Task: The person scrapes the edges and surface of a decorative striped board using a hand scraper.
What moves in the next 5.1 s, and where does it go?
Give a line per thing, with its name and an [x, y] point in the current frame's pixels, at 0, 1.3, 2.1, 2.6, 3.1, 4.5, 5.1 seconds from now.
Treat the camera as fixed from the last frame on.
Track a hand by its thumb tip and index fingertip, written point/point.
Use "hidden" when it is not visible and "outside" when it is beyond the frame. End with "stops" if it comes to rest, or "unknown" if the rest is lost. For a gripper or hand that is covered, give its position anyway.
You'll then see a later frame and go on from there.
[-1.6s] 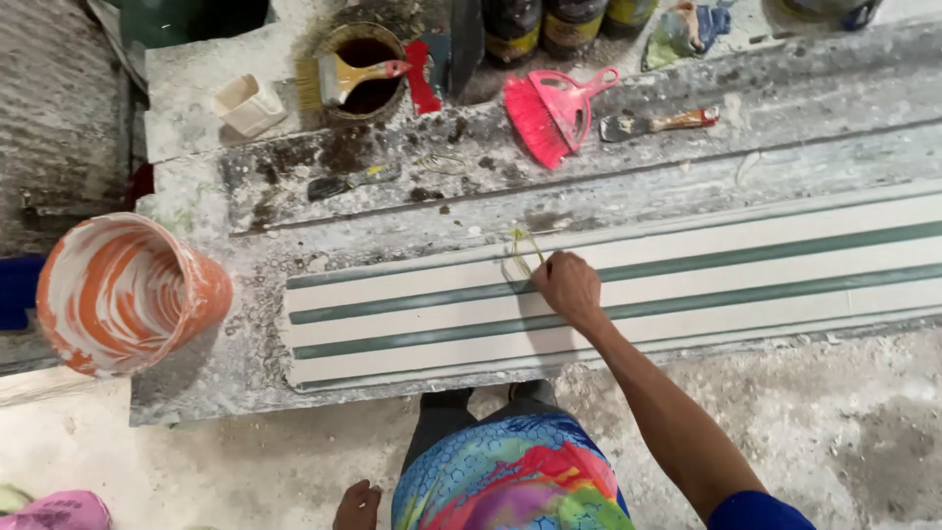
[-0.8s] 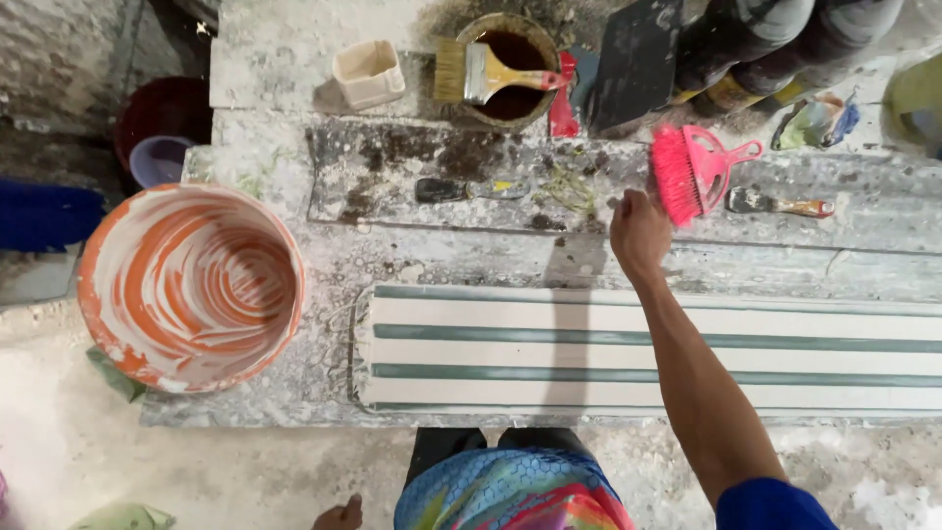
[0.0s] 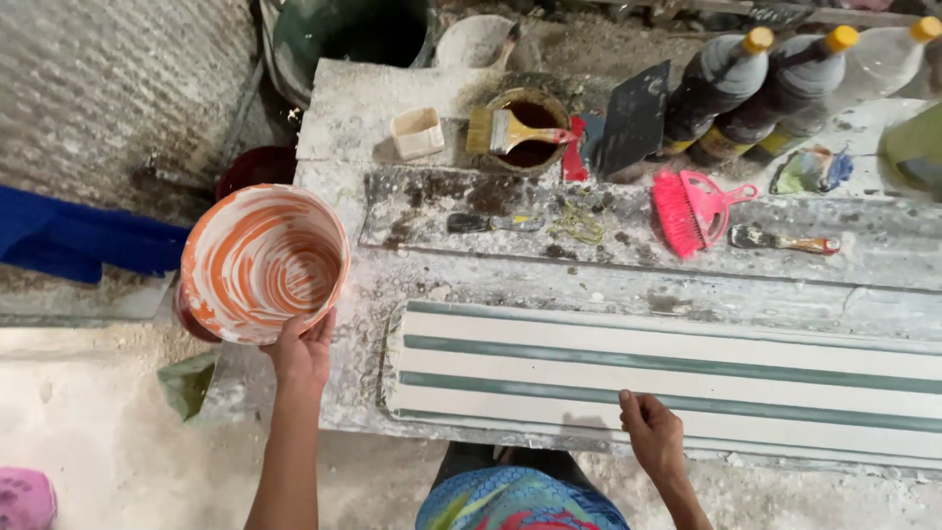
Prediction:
orange plaster-streaked bucket: [266, 265] [320, 144] stops
hand scraper with red-tipped wooden handle: [783, 241] [783, 241] [772, 326] [608, 441] [526, 440] [535, 451] [415, 432]
left hand: [303, 315]/[278, 304] [508, 403]/[479, 363] [529, 404]/[488, 357] unknown
right hand: [624, 391]/[623, 406] [751, 292]/[756, 285] [768, 346]/[775, 342] [607, 451]/[604, 446] [521, 451]/[520, 437] [538, 480]/[538, 459] [415, 446]/[429, 441]

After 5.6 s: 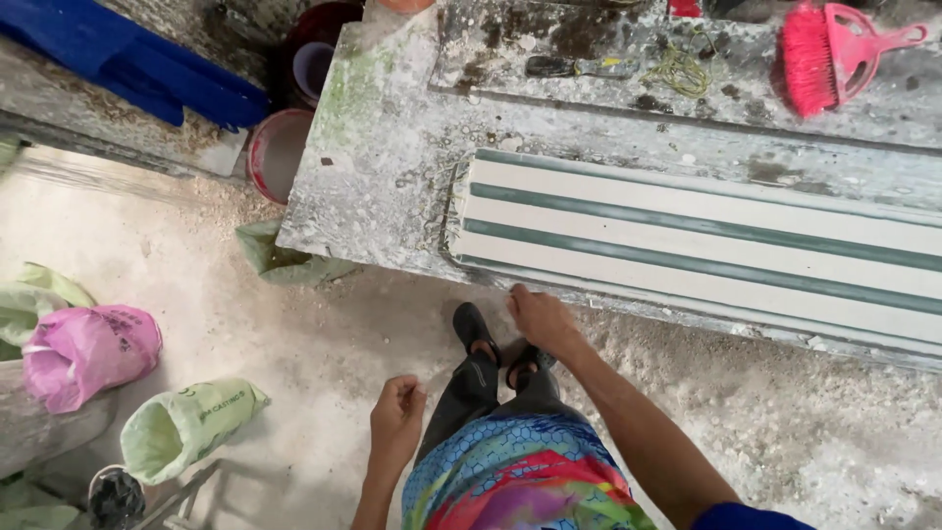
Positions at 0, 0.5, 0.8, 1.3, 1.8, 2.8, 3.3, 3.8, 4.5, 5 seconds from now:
hand scraper with red-tipped wooden handle: [509, 289] [560, 317] [605, 320] [556, 291] [626, 303] outside [784, 349] [662, 331] [888, 360] outside
left hand: [419, 385]/[413, 380] [434, 297]/[427, 288] [475, 266]/[479, 233] [497, 265]/[511, 210] [531, 248]/[542, 203] [752, 274]/[765, 229] [747, 275]/[761, 231] [748, 274]/[767, 232] [856, 305]/[866, 260] [837, 301]/[852, 258]
right hand: [507, 299]/[516, 296] [561, 344]/[566, 319] [586, 327]/[595, 318] [541, 286]/[558, 290] [604, 300]/[617, 304] outside/[941, 376] [785, 359]/[753, 362] [668, 350]/[656, 339] [879, 360]/[878, 355] outside

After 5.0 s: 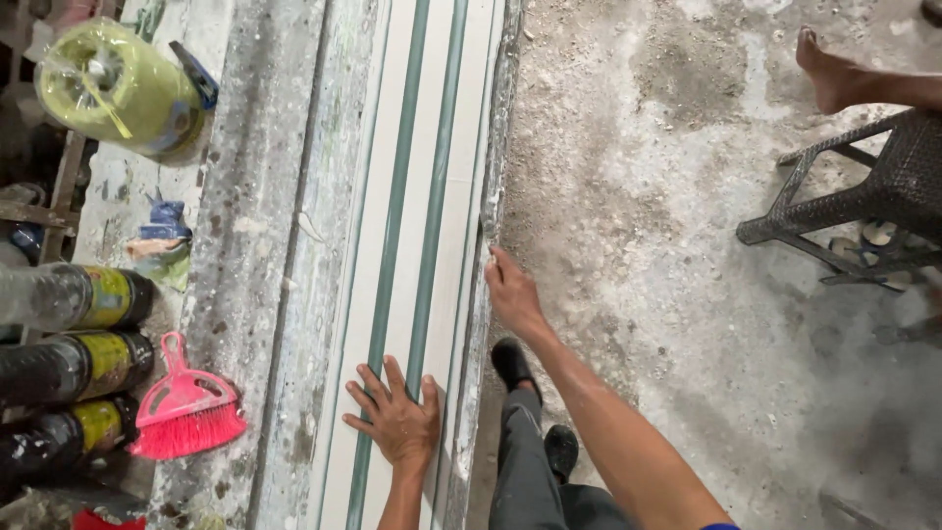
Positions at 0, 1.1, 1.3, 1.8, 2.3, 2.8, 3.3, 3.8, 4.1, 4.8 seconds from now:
hand scraper with red-tipped wooden handle: [490, 246] [503, 322] [510, 183] outside [511, 81] outside outside outside outside [537, 46]
left hand: [427, 380]/[385, 361] [413, 286]/[369, 282] [432, 147]/[385, 145] [459, 97]/[414, 95] [457, 101]/[414, 96] [457, 99]/[415, 93] [458, 105]/[414, 101] [461, 106]/[418, 102] [460, 99]/[416, 96] [462, 93]/[418, 96]
right hand: [490, 261]/[491, 245] [520, 314]/[512, 311] [522, 179]/[520, 189] outside [514, 93]/[515, 81] outside outside outside outside [554, 45]/[561, 67]

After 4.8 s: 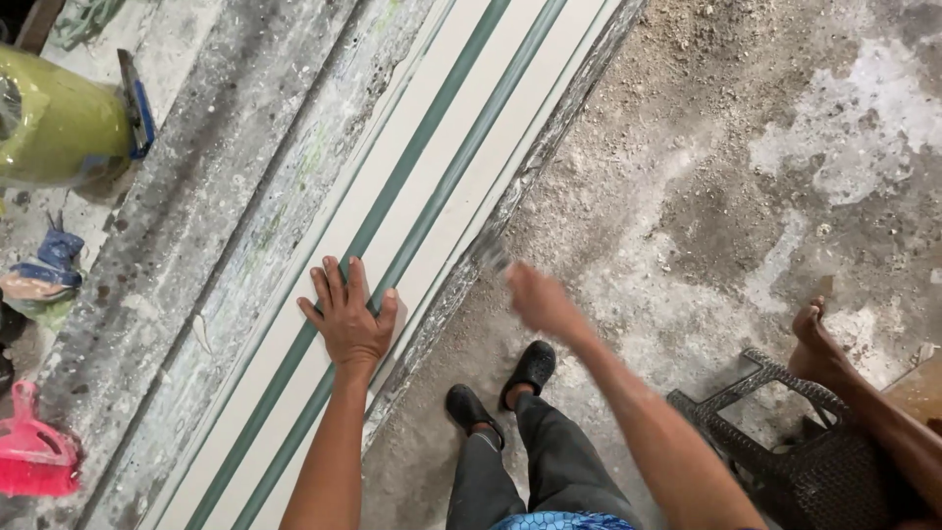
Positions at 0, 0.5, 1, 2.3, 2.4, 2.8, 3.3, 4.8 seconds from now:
hand scraper with red-tipped wooden handle: [500, 262] [483, 330] [451, 342] [389, 417] [404, 420] [430, 380] [427, 382] [534, 220]
left hand: [392, 290]/[352, 260] [392, 288]/[353, 258] [390, 287]/[351, 257] [384, 335]/[352, 273] [385, 337]/[355, 273] [388, 345]/[359, 277] [387, 346]/[357, 276] [431, 225]/[391, 187]
right hand: [514, 277]/[514, 294] [498, 336]/[498, 339] [454, 356]/[460, 346] [389, 433]/[401, 409] [401, 430]/[412, 406] [437, 374]/[431, 375] [412, 397]/[422, 377] [540, 227]/[546, 215]

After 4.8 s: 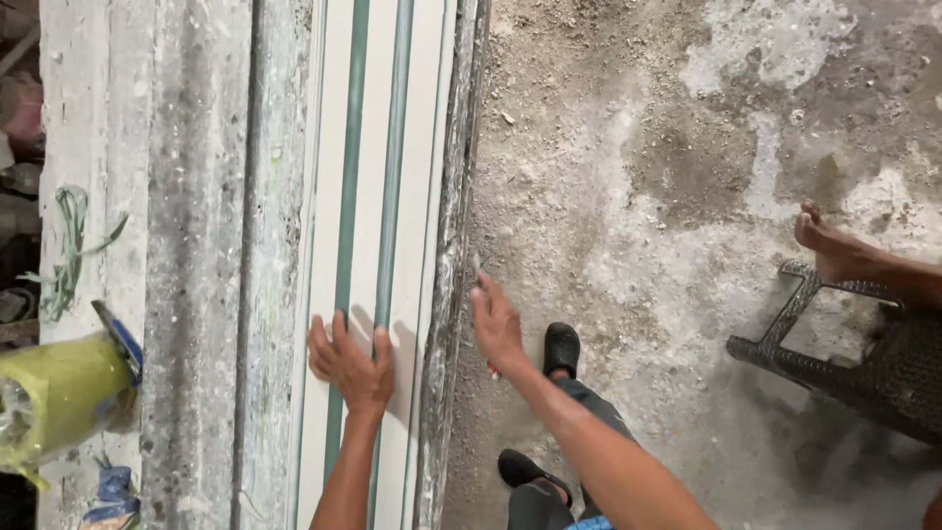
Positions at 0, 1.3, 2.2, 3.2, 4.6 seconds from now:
hand scraper with red-tipped wooden handle: [478, 280] [463, 282] [480, 156] outside [469, 65]
left hand: [383, 336]/[337, 319] [394, 244]/[346, 226] [396, 243]/[351, 227] [393, 13]/[352, 10] [393, 10]/[357, 9]
right hand: [484, 286]/[489, 268] [463, 231]/[456, 248] [498, 172]/[486, 155] outside [473, 71]/[471, 59]

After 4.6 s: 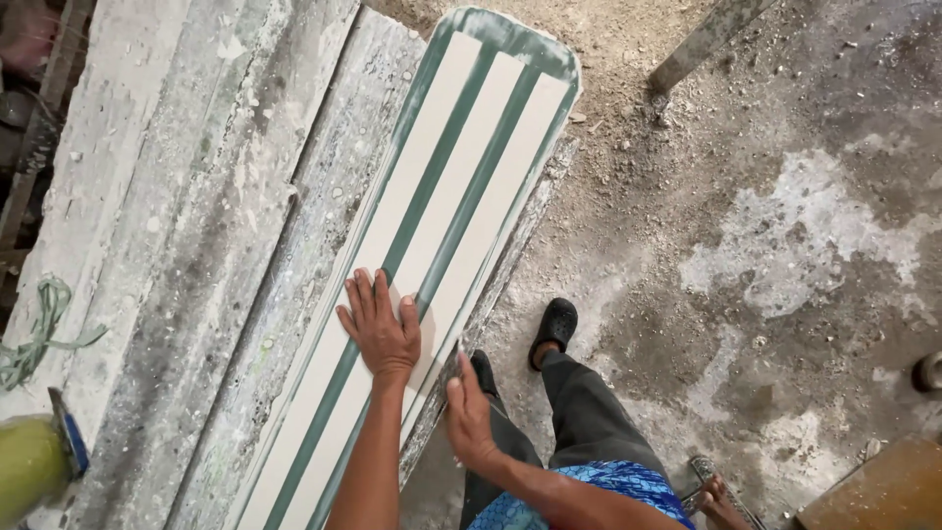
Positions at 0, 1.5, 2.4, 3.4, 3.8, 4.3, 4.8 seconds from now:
hand scraper with red-tipped wooden handle: [459, 361] [592, 202] [375, 526] outside [403, 515] [447, 395] [610, 171]
left hand: [409, 295]/[379, 269] [414, 296]/[381, 268] [343, 499]/[297, 471] [338, 507]/[300, 470] [338, 516]/[301, 471] [351, 490]/[301, 469] [441, 263]/[387, 235]
right hand: [458, 376]/[464, 348] [588, 188]/[585, 173] [374, 528]/[388, 493] outside [395, 507]/[403, 478] [446, 388]/[454, 361] [610, 161]/[593, 162]

